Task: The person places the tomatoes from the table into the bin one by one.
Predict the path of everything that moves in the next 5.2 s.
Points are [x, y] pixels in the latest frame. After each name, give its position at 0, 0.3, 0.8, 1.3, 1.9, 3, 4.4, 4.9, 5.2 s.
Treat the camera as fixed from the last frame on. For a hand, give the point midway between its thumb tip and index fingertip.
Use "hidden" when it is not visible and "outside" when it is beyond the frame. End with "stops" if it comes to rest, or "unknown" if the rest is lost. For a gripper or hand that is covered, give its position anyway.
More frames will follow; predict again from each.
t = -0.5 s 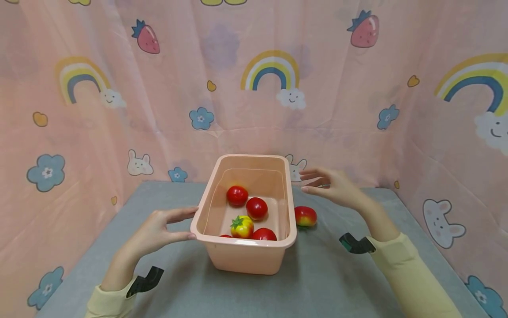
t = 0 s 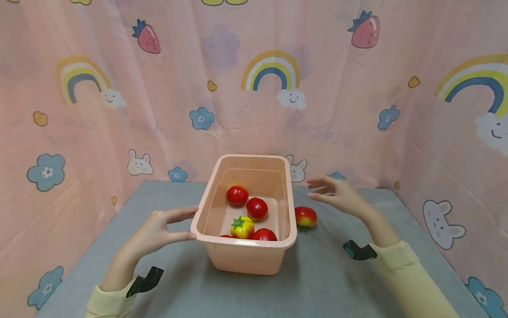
red tomato with green stem: [306, 216] [306, 216] [306, 216] [306, 216] [306, 217] [305, 218] [315, 214] [318, 212] [320, 210]
right hand: [313, 189] [316, 193] [321, 199] [319, 206] [315, 212] [314, 212] [327, 209] [331, 207] [332, 206]

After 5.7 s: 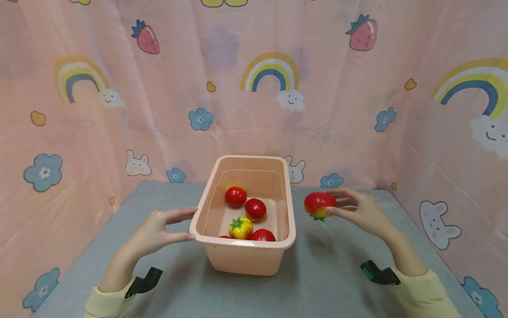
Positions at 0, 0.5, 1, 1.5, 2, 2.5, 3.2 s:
red tomato with green stem: [320, 205] [318, 196] [309, 188] [299, 179] [289, 176] [280, 174] [268, 218]
right hand: [333, 201] [331, 192] [322, 184] [312, 177] [301, 173] [292, 172] unknown

